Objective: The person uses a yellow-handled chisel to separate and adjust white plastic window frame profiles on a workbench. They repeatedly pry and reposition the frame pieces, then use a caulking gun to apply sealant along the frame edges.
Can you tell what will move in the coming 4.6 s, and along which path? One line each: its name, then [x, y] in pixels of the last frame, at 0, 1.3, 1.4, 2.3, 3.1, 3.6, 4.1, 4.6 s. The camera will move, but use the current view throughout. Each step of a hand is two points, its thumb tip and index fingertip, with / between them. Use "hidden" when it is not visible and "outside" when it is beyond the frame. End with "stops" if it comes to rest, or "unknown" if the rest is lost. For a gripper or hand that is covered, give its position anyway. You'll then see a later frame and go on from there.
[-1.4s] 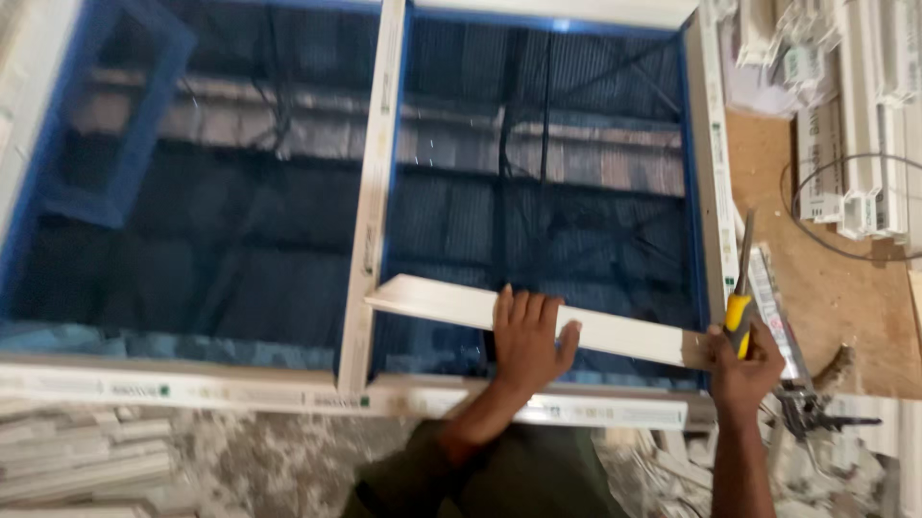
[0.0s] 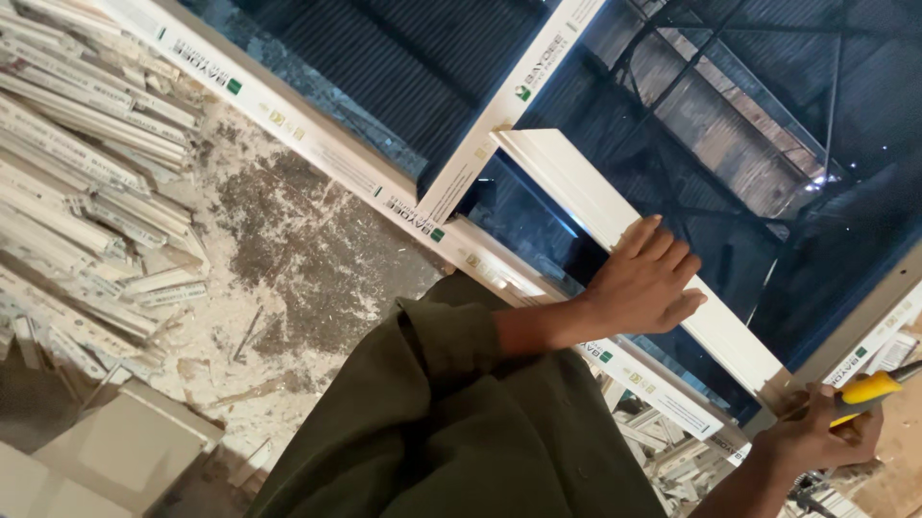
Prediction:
yellow-handled chisel: [893, 378] hidden hidden [598, 283] [580, 275] [590, 279] stops
white mitred plastic strip: [655, 265] [663, 271] [663, 272] [694, 260] stops
left hand: [702, 296]/[683, 266] [713, 295]/[691, 264] [716, 296]/[696, 263] [583, 320]/[546, 290] [571, 239]/[483, 207] [583, 248]/[491, 211] [580, 243]/[489, 209] [575, 239]/[494, 207]
right hand: [815, 393]/[850, 385] [825, 408]/[813, 399] [832, 407]/[811, 402] [628, 325]/[632, 290] [603, 316]/[599, 285] [622, 320]/[613, 286] [624, 317]/[617, 283] [617, 313]/[612, 283]

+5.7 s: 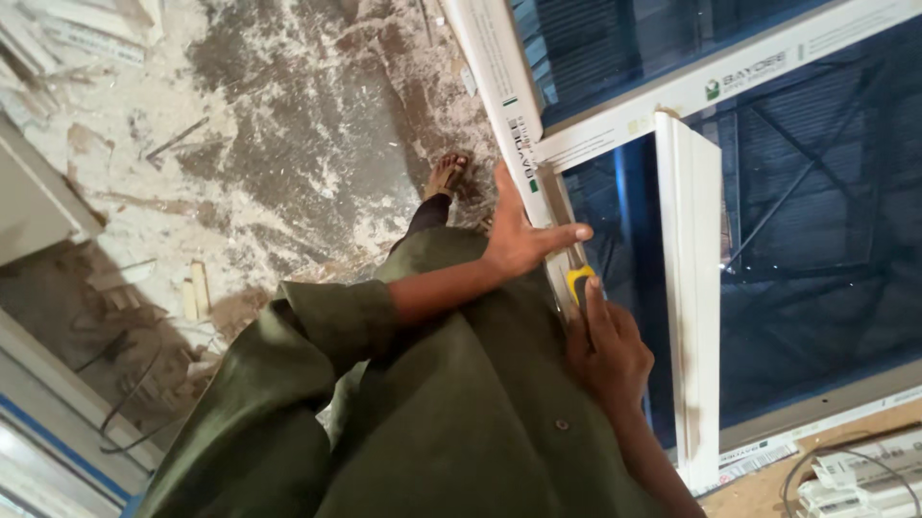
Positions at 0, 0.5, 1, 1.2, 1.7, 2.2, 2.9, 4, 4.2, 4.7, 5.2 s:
yellow-handled chisel: [575, 259] [578, 264] [578, 260] [573, 254] [568, 240] [558, 227] [617, 227] [596, 219] [579, 235] [569, 270] [569, 253]
left hand: [585, 228]/[523, 151] [588, 241]/[527, 150] [585, 228]/[534, 153] [580, 224]/[538, 155] [571, 211]/[532, 160] [564, 197]/[527, 158] [513, 134]/[512, 120] [544, 138]/[552, 125] [543, 141]/[562, 91] [552, 157]/[564, 104] [591, 343]/[594, 276]
right hand: [575, 307]/[593, 277] [583, 324]/[597, 289] [580, 313]/[593, 277] [577, 308]/[592, 272] [570, 301]/[584, 264] [567, 282]/[592, 247] [595, 278]/[633, 247] [580, 274]/[617, 248] [570, 284]/[606, 265] [569, 316]/[592, 303] [575, 317]/[590, 295]

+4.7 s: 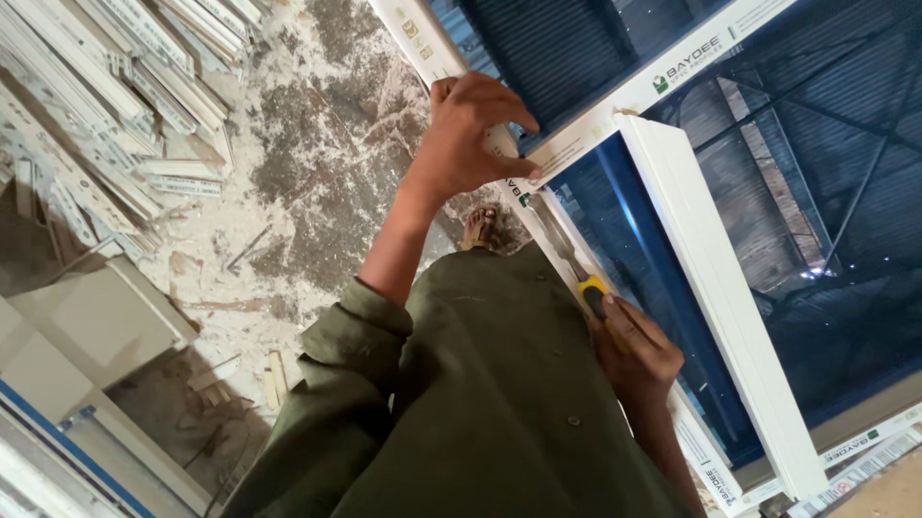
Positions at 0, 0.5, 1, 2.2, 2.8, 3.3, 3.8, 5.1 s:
yellow-handled chisel: [581, 275] [576, 259] [583, 259] [582, 253] [587, 249] [581, 247] [567, 247] [581, 252]
left hand: [534, 178]/[531, 133] [614, 337]/[601, 273] [621, 330]/[588, 274] [627, 314]/[590, 268] [627, 306]/[588, 266] [630, 294]/[589, 265] [622, 281]/[590, 267] [632, 287]/[592, 270]
right hand: [593, 319]/[609, 300] [602, 319]/[608, 294] [607, 326]/[609, 298] [605, 313]/[607, 292] [605, 327]/[607, 293] [592, 308]/[597, 291] [592, 297]/[598, 292] [595, 306]/[595, 300]

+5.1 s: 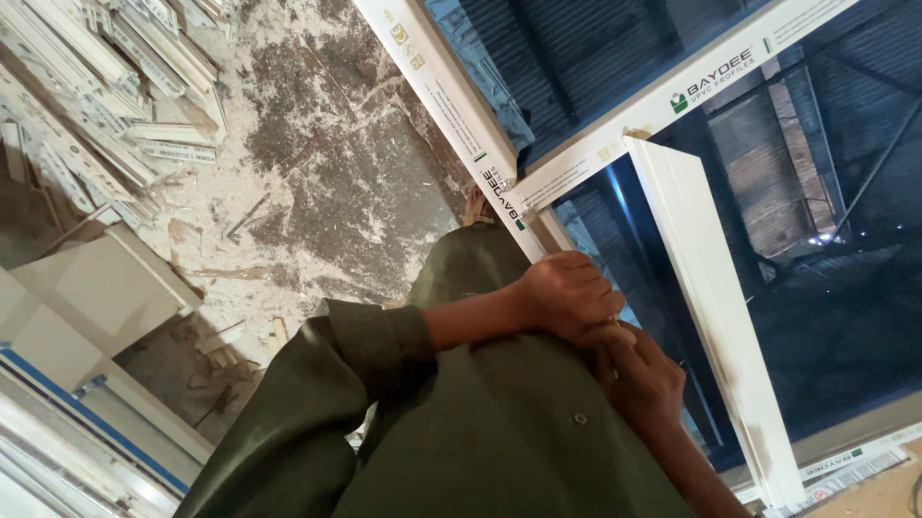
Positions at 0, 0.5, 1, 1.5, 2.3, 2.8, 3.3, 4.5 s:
yellow-handled chisel: [583, 283] [573, 282] [575, 289] [645, 272] [554, 268] [553, 340] [553, 357] [598, 305]
left hand: [635, 330]/[594, 307] [631, 327]/[590, 307] [637, 331]/[600, 305] [515, 270]/[519, 216] [492, 266]/[484, 199] [485, 252]/[499, 255] [458, 288]/[461, 279] [624, 382]/[639, 330]
right hand: [596, 339]/[596, 334] [594, 344]/[598, 335] [598, 340]/[602, 326] [631, 321]/[672, 300] [558, 326]/[592, 301] [566, 385]/[589, 358] [580, 390]/[594, 365] [607, 354]/[629, 327]

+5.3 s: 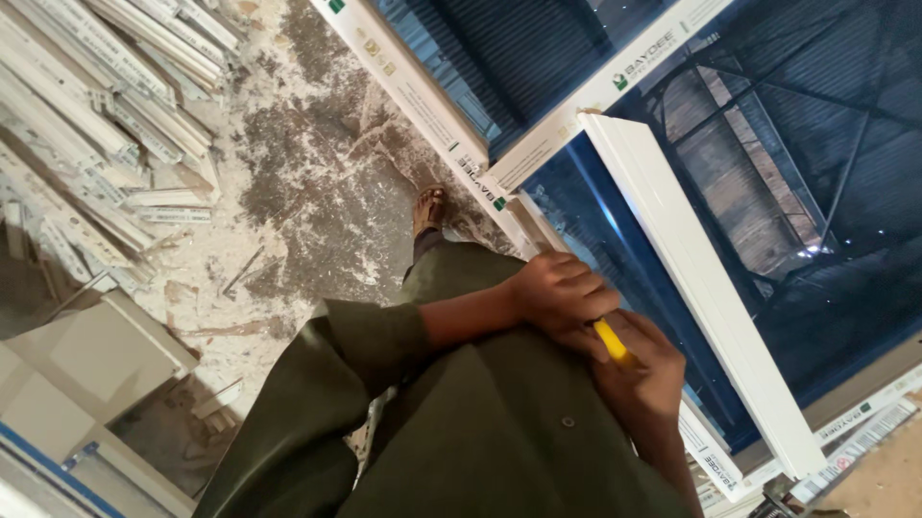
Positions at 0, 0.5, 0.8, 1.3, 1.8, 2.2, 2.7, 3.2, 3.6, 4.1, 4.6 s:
yellow-handled chisel: [573, 289] [570, 286] [574, 287] [577, 282] [571, 281] [577, 283] [576, 281] [567, 281] [562, 273] [550, 301] [530, 306]
left hand: [611, 357]/[597, 297] [613, 349]/[593, 296] [608, 355]/[600, 293] [614, 351]/[601, 291] [609, 345]/[600, 282] [618, 342]/[604, 285] [621, 335]/[604, 287] [606, 308]/[590, 281] [601, 292]/[585, 278] [595, 351]/[586, 322] [559, 339]/[548, 328]
right hand: [586, 336]/[598, 311] [596, 343]/[598, 310] [595, 340]/[600, 314] [593, 329]/[605, 306] [591, 324]/[606, 299] [593, 322]/[616, 329] [600, 323]/[621, 335] [585, 316]/[604, 319] [583, 309]/[602, 308] [567, 355]/[586, 328] [558, 365]/[575, 338]

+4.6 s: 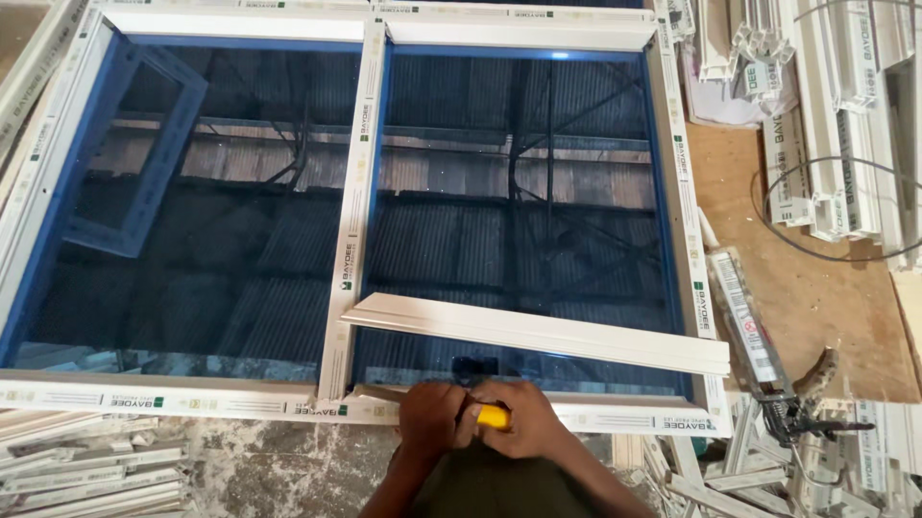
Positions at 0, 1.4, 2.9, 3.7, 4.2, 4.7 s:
left hand: [478, 405]/[462, 406] [469, 395]/[453, 402] [479, 385]/[467, 392] [477, 397]/[460, 407] stops

